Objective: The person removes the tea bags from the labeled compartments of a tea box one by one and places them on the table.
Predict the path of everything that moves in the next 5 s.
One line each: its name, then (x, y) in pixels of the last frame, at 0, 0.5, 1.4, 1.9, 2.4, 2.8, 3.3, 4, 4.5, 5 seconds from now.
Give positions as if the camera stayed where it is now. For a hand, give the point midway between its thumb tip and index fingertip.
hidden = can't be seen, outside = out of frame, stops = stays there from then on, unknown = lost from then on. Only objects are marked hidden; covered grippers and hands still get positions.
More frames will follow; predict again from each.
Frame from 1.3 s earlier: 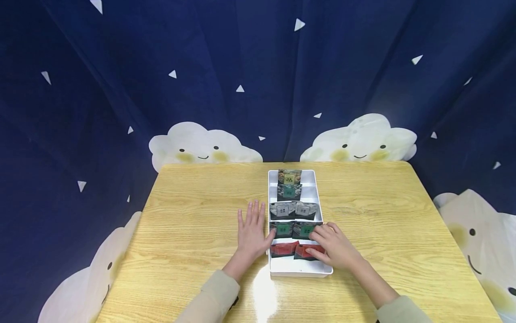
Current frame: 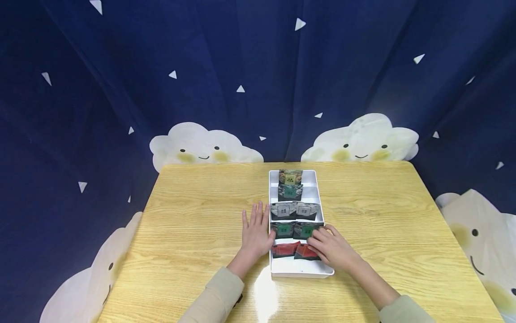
red and black tea bag: (307, 252) (311, 250) (343, 214) (342, 205) (337, 205) (333, 210) (332, 211) (332, 212) (336, 209) (336, 209)
right hand: (311, 246) (316, 241) (350, 204) (349, 199) (341, 197) (337, 200) (336, 201) (334, 199) (332, 192) (311, 212)

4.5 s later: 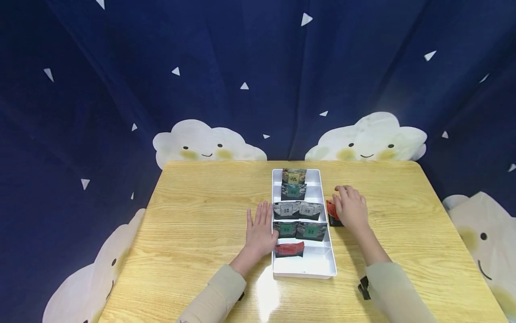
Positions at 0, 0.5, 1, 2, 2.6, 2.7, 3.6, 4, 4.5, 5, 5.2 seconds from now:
red and black tea bag: (289, 249) (289, 249) (289, 249) (289, 250) (300, 244) (304, 240) (362, 211) (369, 210) (364, 214) stops
right hand: (336, 192) (315, 212) (296, 241) (294, 245) (304, 234) (308, 229) (370, 201) (376, 199) (372, 201) (374, 205) (374, 206)

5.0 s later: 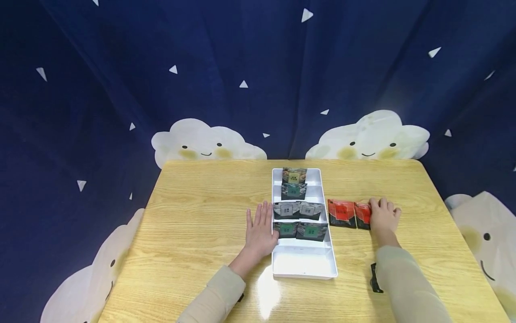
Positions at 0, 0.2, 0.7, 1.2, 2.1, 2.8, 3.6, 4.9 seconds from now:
green and black tea bag: (311, 231) (311, 231) (311, 231) (311, 231) (311, 231) (311, 231) (310, 231) (352, 219)
right hand: (375, 204) (376, 206) (375, 205) (373, 198) (328, 210) (314, 223) (315, 224) (365, 211)

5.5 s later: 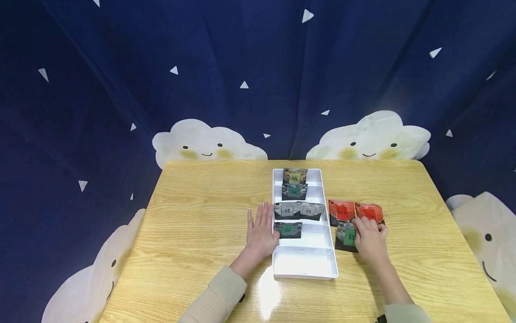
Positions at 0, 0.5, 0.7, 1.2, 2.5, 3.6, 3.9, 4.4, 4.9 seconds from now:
green and black tea bag: (288, 230) (288, 230) (288, 230) (288, 230) (288, 230) (288, 230) (286, 230) (288, 229) (299, 222)
right hand: (357, 225) (351, 229) (350, 229) (350, 227) (332, 211) (291, 221) (291, 222) (293, 222) (309, 214)

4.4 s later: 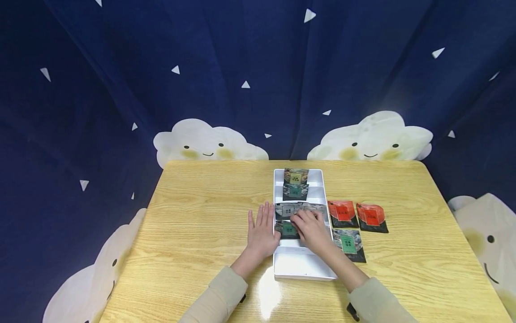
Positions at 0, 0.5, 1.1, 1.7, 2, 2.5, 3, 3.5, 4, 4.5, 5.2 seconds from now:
green and black tea bag: (289, 230) (300, 222) (349, 213) (381, 233) (381, 242) (376, 247) (375, 247) (380, 249) stops
right hand: (294, 222) (309, 215) (361, 206) (392, 224) (392, 231) (386, 235) (381, 235) (382, 233) (380, 221) (344, 213) (330, 219)

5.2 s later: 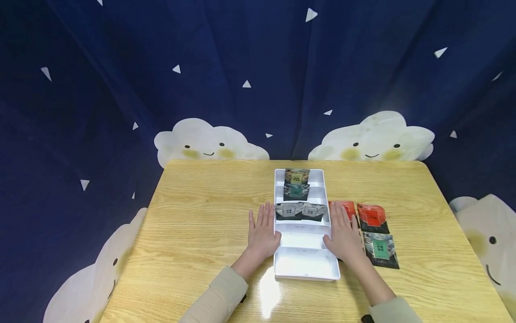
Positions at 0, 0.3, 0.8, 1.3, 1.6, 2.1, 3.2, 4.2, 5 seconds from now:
gray and black tea bag: (289, 211) (289, 211) (289, 211) (289, 211) (289, 211) (297, 209) (297, 210) (276, 190) (260, 204)
left hand: (277, 216) (277, 217) (278, 215) (287, 202) (295, 202) (296, 203) (295, 205) (270, 185) (261, 197)

